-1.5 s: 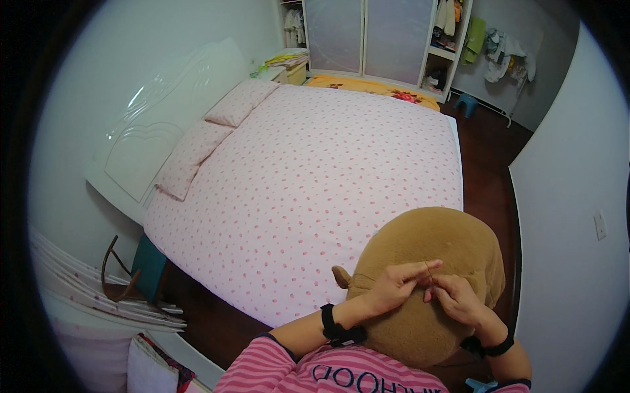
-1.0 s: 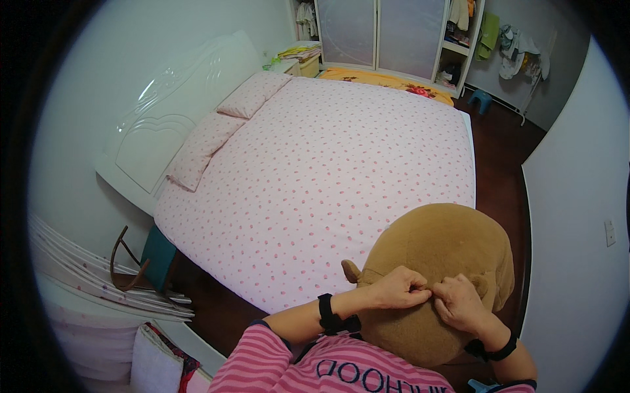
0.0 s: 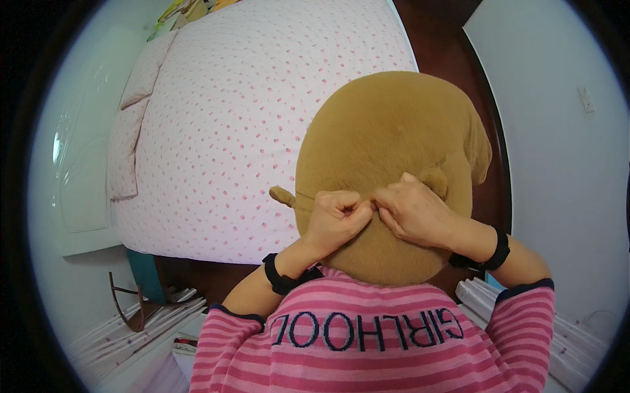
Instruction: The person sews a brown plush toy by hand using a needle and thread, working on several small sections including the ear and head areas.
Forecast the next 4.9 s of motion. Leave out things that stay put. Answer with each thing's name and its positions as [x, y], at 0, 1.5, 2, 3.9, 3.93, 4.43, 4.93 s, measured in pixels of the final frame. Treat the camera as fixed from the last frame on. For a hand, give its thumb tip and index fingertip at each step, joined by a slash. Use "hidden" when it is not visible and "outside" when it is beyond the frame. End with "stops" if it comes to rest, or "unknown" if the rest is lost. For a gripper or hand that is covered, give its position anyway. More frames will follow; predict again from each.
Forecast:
brown plush toy: [388, 165] [373, 149] [348, 135] [313, 165] [313, 165] [309, 167] [308, 174]
left hand: [368, 202]/[351, 215] [338, 159]/[320, 159] [250, 186]/[240, 184] [251, 218]/[243, 212] [252, 218]/[244, 211] [234, 218]/[236, 214] [200, 261]/[205, 252]
right hand: [378, 206]/[380, 202] [405, 65]/[393, 72] [374, 127]/[368, 99] [320, 203]/[288, 185] [325, 201]/[293, 181] [337, 191]/[311, 169] [320, 201]/[304, 183]

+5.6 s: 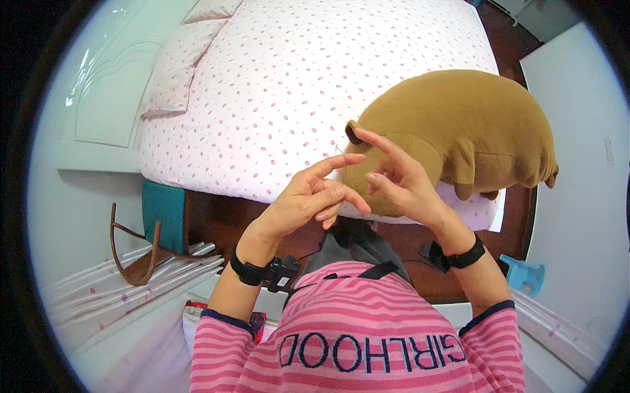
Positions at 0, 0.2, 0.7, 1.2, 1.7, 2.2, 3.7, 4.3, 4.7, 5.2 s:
sewing needle with thread: [340, 152] [360, 168] [392, 143] [435, 159] [441, 155] [401, 139] [418, 145] [404, 153] [415, 159] [407, 148]
left hand: [346, 184]/[359, 158] [355, 179]/[371, 176] [377, 136]/[386, 144] [418, 158]/[419, 164] [426, 166]/[429, 168] [390, 126]/[390, 136] [387, 128]/[384, 137] [396, 124]/[396, 134] [391, 132]/[390, 141] [405, 129]/[407, 143]
right hand: [373, 174]/[364, 138] [368, 174]/[356, 165] [420, 172]/[404, 175] [472, 152]/[463, 151] [449, 152]/[449, 146] [411, 155]/[418, 155] [452, 164]/[457, 162] [411, 186]/[406, 185] [443, 178]/[442, 174] [418, 160]/[410, 156]

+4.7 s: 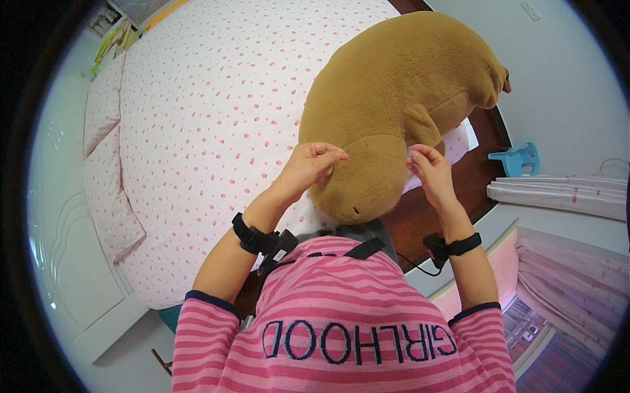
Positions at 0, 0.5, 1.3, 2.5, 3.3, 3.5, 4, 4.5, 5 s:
brown plush toy: [401, 94] [401, 94] [401, 94] [386, 98] stops
sewing needle with thread: [377, 157] [366, 157] [485, 139] [353, 157] [357, 159] [357, 159] [357, 159] [355, 158] [350, 158]
left hand: [340, 152]/[344, 159] [356, 148]/[365, 158] [342, 189]/[346, 197] [336, 158]/[340, 148] [334, 160]/[335, 149] [335, 160]/[337, 149] [336, 159]/[340, 149] [336, 162]/[341, 152] [344, 168]/[345, 156]
right hand: [411, 155]/[407, 151] [380, 155]/[370, 158] [471, 150]/[466, 141] [359, 164]/[360, 161] [361, 166]/[363, 166] [360, 165]/[362, 165] [360, 165]/[360, 164] [359, 166]/[358, 162] [355, 163]/[356, 159]

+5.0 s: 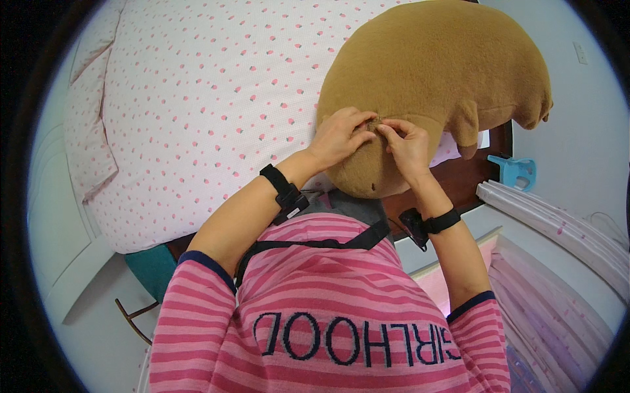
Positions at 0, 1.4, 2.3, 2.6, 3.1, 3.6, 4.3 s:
sewing needle with thread: [377, 123] [377, 107] [534, 146] [387, 144] [382, 132] [381, 126] [380, 119]
right hand: [381, 130]/[382, 125] [380, 101]/[385, 102] [528, 135]/[529, 129] [388, 142]/[387, 144] [384, 136]/[384, 140] [386, 132]/[386, 129] [384, 123]/[383, 121]

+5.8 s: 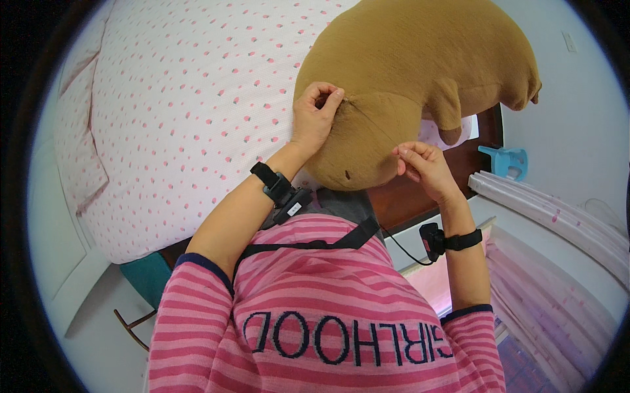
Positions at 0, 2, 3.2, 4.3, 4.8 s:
sewing needle with thread: [395, 150] [424, 131] [406, 160] [390, 135] [398, 132]
right hand: [399, 151]/[392, 156] [428, 130]/[421, 136] [422, 154]/[417, 159] [396, 142]/[402, 140] [403, 137]/[410, 136]

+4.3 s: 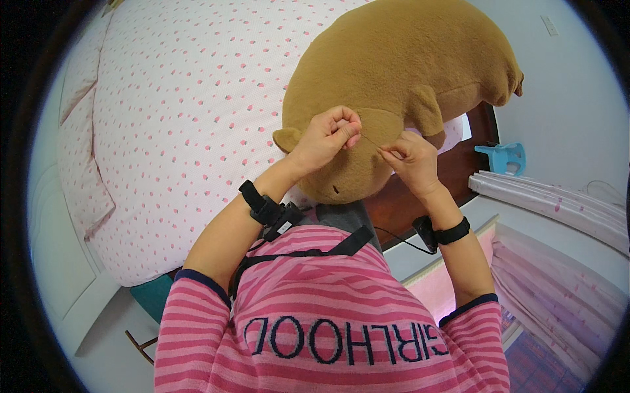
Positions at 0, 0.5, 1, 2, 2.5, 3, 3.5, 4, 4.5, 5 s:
sewing needle with thread: [376, 146] [383, 142] [381, 144] [404, 137] [355, 131] [361, 126] [349, 114] [413, 111] [348, 115] [335, 111]
left hand: [360, 125]/[358, 127] [353, 120]/[351, 121] [354, 120]/[353, 121] [338, 119]/[337, 122] [348, 138]/[349, 140] [334, 123]/[340, 126] [332, 119]/[337, 111] [306, 102]/[301, 86] [323, 116]/[309, 79] [322, 113]/[309, 78]
right hand: [383, 152]/[389, 150] [388, 147]/[395, 145] [386, 148]/[395, 149] [411, 136]/[407, 135] [363, 128]/[352, 133] [365, 127]/[364, 119] [355, 112]/[350, 111] [412, 120]/[403, 118] [352, 119]/[352, 118] [347, 120]/[344, 116]

